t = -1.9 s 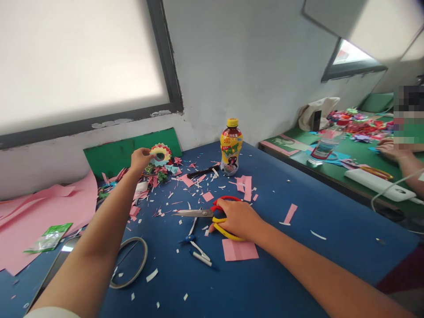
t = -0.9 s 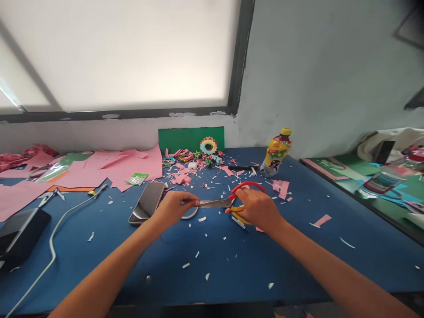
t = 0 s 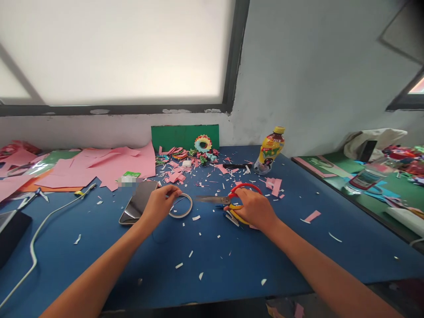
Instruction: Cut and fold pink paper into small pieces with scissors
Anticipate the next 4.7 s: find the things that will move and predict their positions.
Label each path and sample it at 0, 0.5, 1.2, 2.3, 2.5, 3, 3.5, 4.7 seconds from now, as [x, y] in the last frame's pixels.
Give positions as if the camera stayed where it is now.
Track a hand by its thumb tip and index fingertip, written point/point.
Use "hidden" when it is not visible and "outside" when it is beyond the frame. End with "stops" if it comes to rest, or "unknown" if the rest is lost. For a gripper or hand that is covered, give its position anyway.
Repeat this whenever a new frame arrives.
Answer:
red and yellow scissors: [227, 201] [259, 187] [254, 187] stops
left hand: [181, 191]/[181, 195] [181, 195]/[182, 196] [195, 211]/[197, 215] [197, 215]/[204, 219] [201, 213]/[200, 222] [202, 220]/[211, 216] [199, 219]/[210, 219] [133, 176]/[131, 173]
right hand: [225, 205]/[233, 194] [252, 188]/[260, 184] [253, 190]/[257, 189] stops

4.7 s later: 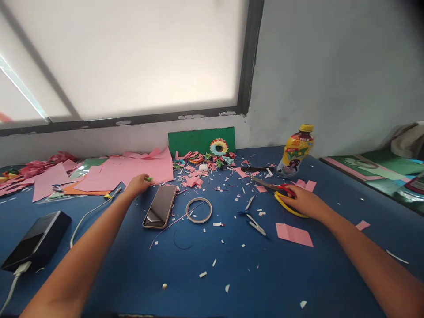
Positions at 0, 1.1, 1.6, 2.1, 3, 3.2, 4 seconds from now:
small green and clear plastic packet: [148, 179] [150, 146] [150, 146] [150, 146] hidden hidden hidden
pink paper sheet: [129, 170] [129, 170] [129, 170] [133, 172] [236, 280] [258, 291] [229, 277]
right hand: [277, 195]/[281, 191] [278, 195]/[282, 191] [278, 193]/[283, 191] [279, 194]/[288, 192] [303, 310]/[296, 266] outside/[302, 276] [245, 311]/[236, 268]

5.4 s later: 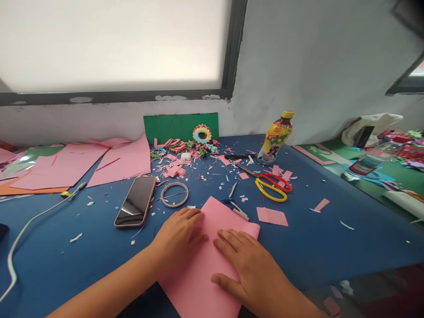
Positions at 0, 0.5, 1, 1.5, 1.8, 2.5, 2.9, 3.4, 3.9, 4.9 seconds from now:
pink paper sheet: [207, 258] [206, 258] [212, 256] [215, 248] [216, 246] [225, 233] [226, 232] [226, 233] [225, 235] [220, 256]
left hand: [205, 235]/[206, 218] [203, 232]/[207, 218] [199, 232]/[211, 218] [210, 233]/[220, 207] [215, 222]/[209, 195] [213, 239]/[215, 213] [213, 238]/[214, 214] [211, 236]/[213, 212] [211, 235]/[213, 212] [243, 306]/[222, 232]
right hand: [213, 277]/[212, 240] [211, 274]/[212, 238] [221, 211]/[219, 200] [226, 208]/[220, 210] [221, 210]/[218, 204] [221, 207]/[217, 195] [222, 210]/[217, 201] [221, 209]/[216, 200] [221, 211]/[216, 200] [265, 274]/[247, 264]

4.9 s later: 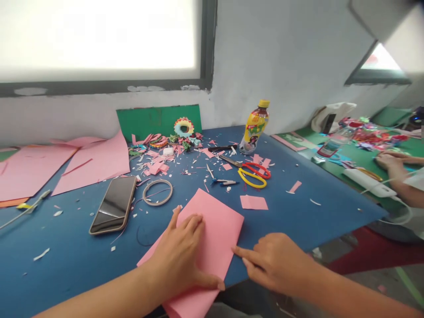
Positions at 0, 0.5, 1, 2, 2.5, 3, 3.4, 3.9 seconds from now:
pink paper sheet: [205, 247] [204, 248] [204, 234] [207, 237] [207, 236] [208, 243] [211, 249] [195, 210]
left hand: [227, 291]/[207, 224] [228, 293]/[216, 235] [208, 294]/[216, 273] outside/[168, 291] [169, 279]/[170, 286] [188, 220]/[179, 210] [199, 237]/[189, 217] [176, 208]/[175, 203]
right hand: [247, 257]/[231, 250] [248, 234]/[239, 228] [236, 288]/[225, 269] [264, 257]/[255, 256] [230, 211]/[230, 195] [234, 218]/[232, 194] [236, 204]/[233, 186] [233, 206]/[231, 183]

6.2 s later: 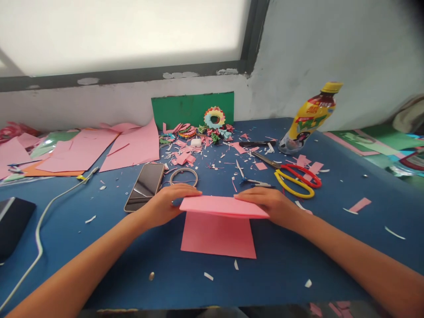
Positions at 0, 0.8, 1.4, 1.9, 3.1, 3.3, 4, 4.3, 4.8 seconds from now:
pink paper sheet: [219, 223] [220, 229] [219, 229] [221, 230] [215, 227] [219, 223] [222, 209] [225, 218] [208, 232]
left hand: [193, 206]/[203, 196] [205, 236]/[215, 206] [203, 233]/[214, 205] [199, 238]/[222, 210] [215, 263]/[212, 206] [229, 245]/[226, 220] [198, 184]/[188, 188] [191, 192]/[179, 170] [213, 206]/[215, 192]
right hand: [249, 201]/[234, 199] [252, 216]/[234, 220] [245, 252]/[229, 213] [239, 247]/[223, 210] [291, 218]/[284, 231] [275, 223]/[276, 227] [255, 183]/[243, 180] [254, 187]/[242, 189] [228, 184]/[212, 195]

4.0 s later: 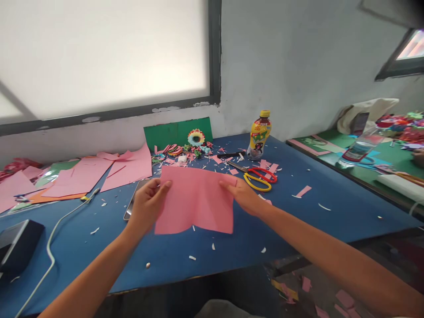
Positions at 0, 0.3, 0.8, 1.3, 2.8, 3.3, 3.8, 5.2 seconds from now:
pink paper sheet: [196, 201] [203, 210] [191, 223] [188, 227] [205, 225] [205, 226] [206, 223] [204, 180]
left hand: [176, 183]/[172, 188] [176, 193]/[167, 179] [195, 204]/[197, 194] [189, 207]/[190, 197] unknown
right hand: [218, 181]/[213, 181] [220, 185]/[215, 188] [200, 183]/[193, 195] [194, 221]/[195, 197] [202, 203]/[202, 207] [202, 204]/[201, 206] [202, 201]/[197, 201] [202, 190]/[200, 184]

